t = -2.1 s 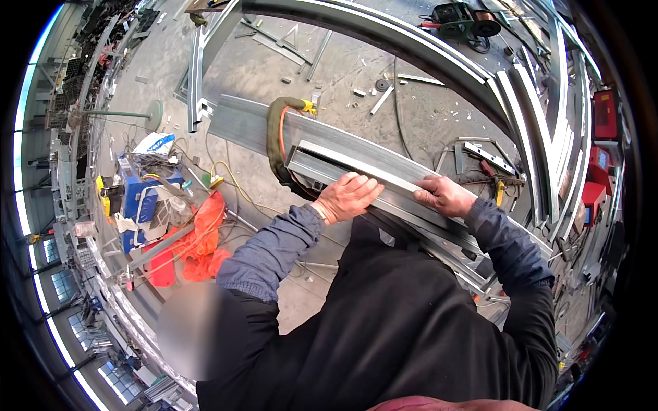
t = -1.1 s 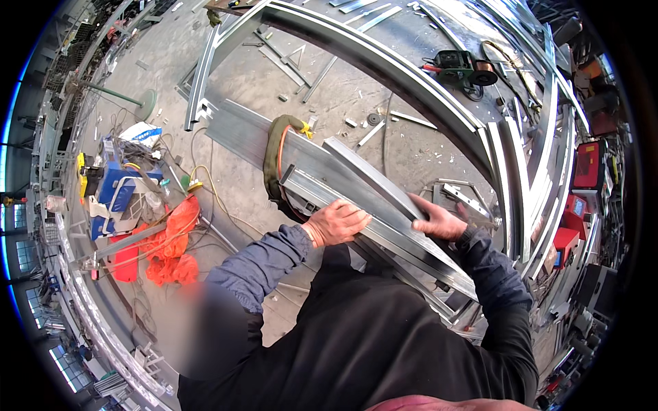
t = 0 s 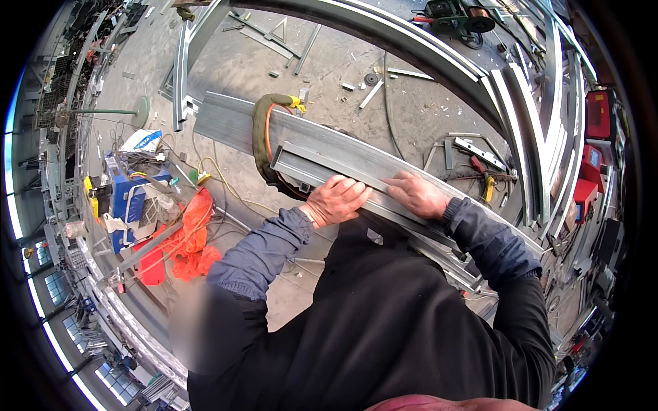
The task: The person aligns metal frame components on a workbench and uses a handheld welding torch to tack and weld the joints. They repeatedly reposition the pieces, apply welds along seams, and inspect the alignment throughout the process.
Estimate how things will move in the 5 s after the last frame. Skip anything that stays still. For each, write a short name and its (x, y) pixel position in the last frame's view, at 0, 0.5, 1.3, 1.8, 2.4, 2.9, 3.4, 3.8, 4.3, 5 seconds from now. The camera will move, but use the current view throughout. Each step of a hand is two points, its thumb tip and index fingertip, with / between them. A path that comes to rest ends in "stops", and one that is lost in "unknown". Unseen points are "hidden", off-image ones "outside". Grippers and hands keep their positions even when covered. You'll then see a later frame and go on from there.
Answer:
short narrow steel channel: (365, 182) (364, 188) (389, 206) (388, 195) (370, 191) (379, 184) (380, 186) (378, 190) stops
handheld welding torch with yellow-taped grip: (299, 103) (299, 103) (299, 103) (299, 103) (299, 103) (299, 103) (299, 102) (299, 102) (220, 45) (439, 128)
left hand: (354, 212)/(373, 190) (369, 204)/(386, 174) (363, 216)/(379, 184) (370, 215)/(385, 178) (381, 217)/(387, 179) (396, 219)/(409, 182) (308, 87)/(296, 80) (280, 104)/(285, 96) (227, 181)/(231, 128) (408, 206)/(405, 191)
right hand: (390, 191)/(384, 182) (389, 199)/(391, 176) (413, 240)/(428, 204) (415, 232)/(427, 198) (418, 232)/(430, 197) (429, 233)/(443, 199) (426, 236)/(439, 201) (421, 237)/(435, 203) (421, 233)/(434, 199) (419, 226)/(432, 195)

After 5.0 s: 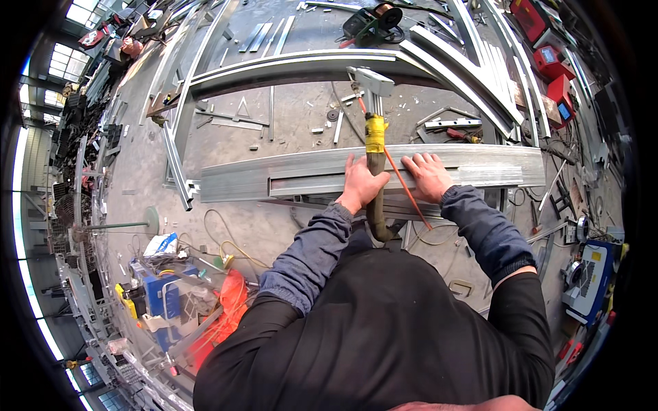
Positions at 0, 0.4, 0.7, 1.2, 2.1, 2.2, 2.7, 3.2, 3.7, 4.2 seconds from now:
handheld welding torch with yellow-taped grip: (374, 105) (387, 107) (387, 106) (441, 131) (331, 213) stops
left hand: (387, 175)/(380, 167) (390, 179)/(385, 168) (398, 176)/(383, 171) (396, 198)/(387, 154) (398, 176)/(393, 161) (397, 174)/(394, 160) (398, 176)/(396, 161) (398, 177)/(396, 162) (403, 191)/(395, 160) (397, 176)/(395, 162)
right hand: (411, 191)/(404, 159) (400, 166)/(398, 133) (398, 111)/(376, 128) (453, 149)/(423, 144) (342, 226)/(337, 208) (339, 226)/(335, 208) (333, 225)/(331, 206) (332, 224)/(330, 205) (334, 224)/(331, 206) (336, 224)/(336, 207)

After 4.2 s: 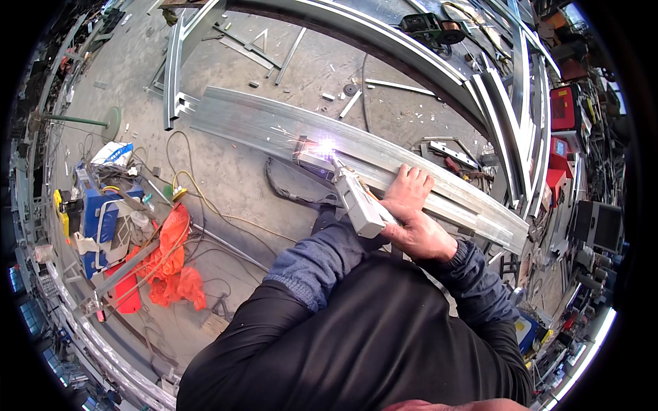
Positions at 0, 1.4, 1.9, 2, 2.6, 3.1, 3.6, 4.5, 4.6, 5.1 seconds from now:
handheld welding torch with yellow-taped grip: (364, 209) (369, 212) (374, 212) (381, 213) (480, 165) (398, 131) (386, 131) stops
left hand: (424, 193)/(426, 178) (415, 209)/(425, 177) (420, 198)/(423, 178) (419, 202)/(424, 178) (423, 198)/(424, 186) (415, 197)/(422, 183) (416, 208)/(423, 182) (412, 216)/(423, 183) stops
right hand: (379, 229)/(375, 205) (383, 234)/(379, 207) (389, 235)/(383, 206) (395, 236)/(385, 208) (501, 188)/(479, 179) (415, 128)/(420, 163) (403, 127)/(407, 160) stops

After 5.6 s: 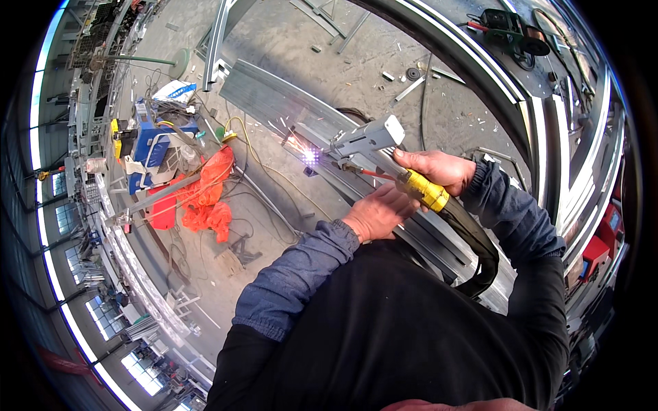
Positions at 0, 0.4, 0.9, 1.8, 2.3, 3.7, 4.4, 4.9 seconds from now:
short narrow steel channel: (370, 183) (370, 184) (371, 183) (384, 182) (390, 191) (386, 199) stops
handheld welding torch with yellow-taped grip: (377, 147) (378, 148) (379, 149) (471, 274) (422, 307) (394, 273) stops
left hand: (393, 236)/(415, 204) (392, 236)/(413, 206) (392, 233)/(414, 205) (402, 223)/(421, 193) (398, 216)/(419, 188) (386, 215)/(390, 172) (380, 210)/(393, 167) (380, 206)/(390, 167)
right hand: (394, 149)/(394, 182) (395, 152)/(394, 183) (396, 154)/(393, 183) (458, 308)/(447, 282) (408, 324)/(416, 304) (393, 297)/(403, 271) stops

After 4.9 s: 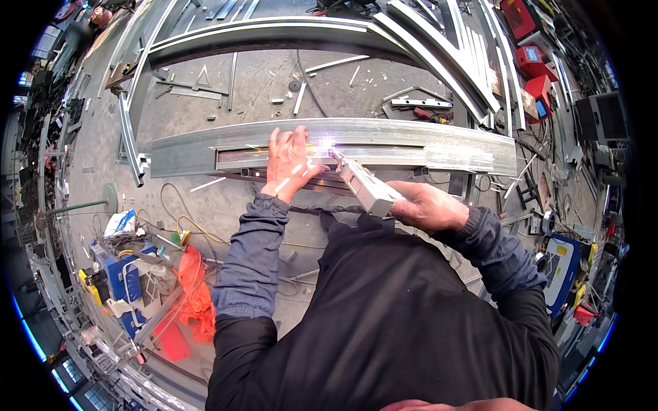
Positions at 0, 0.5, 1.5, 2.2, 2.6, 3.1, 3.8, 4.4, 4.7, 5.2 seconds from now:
handheld welding torch with yellow-taped grip: (372, 190) (374, 190) (376, 188) (397, 189) (432, 133) (384, 116) (375, 117) stops
left hand: (323, 168)/(304, 128) (302, 148)/(299, 132) (302, 140)/(298, 131) (299, 150)/(299, 133) (297, 168)/(303, 129) (294, 177)/(301, 142) (293, 177)/(299, 144) (290, 180)/(286, 132) stops
right hand: (388, 207)/(380, 190) (389, 206)/(381, 191) (393, 205)/(384, 190) (413, 204)/(398, 194) (458, 146)/(442, 154) (400, 108)/(408, 136) (391, 109)/(395, 133) (391, 109)/(394, 136) stops

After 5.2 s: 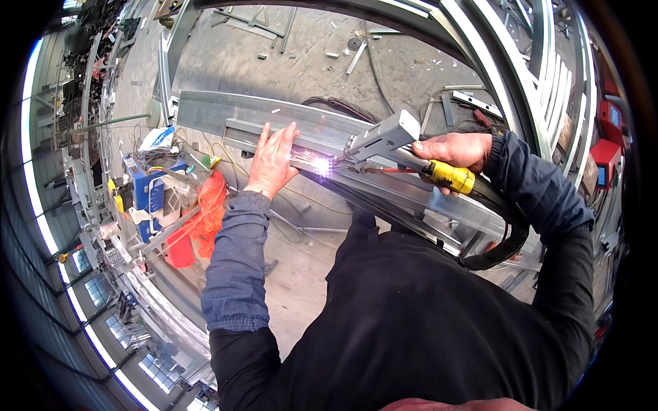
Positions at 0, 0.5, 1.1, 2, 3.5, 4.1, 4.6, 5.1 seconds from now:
short narrow steel channel: (321, 155) (321, 155) (328, 152) (331, 169) stops
handheld welding torch with yellow-taped grip: (393, 142) (392, 144) (463, 156) (441, 259) (436, 252) stops
left hand: (297, 163)/(295, 122) (294, 162)/(292, 121) (290, 160)/(291, 118) (357, 183)/(375, 135) (384, 191)/(400, 133) (306, 178)/(290, 152) (294, 233)/(294, 228) (299, 237)/(300, 232)
right hand: (412, 143)/(413, 172) (411, 144)/(412, 168) (488, 175)/(469, 198) (444, 282)/(445, 256) (440, 275)/(442, 250) stops

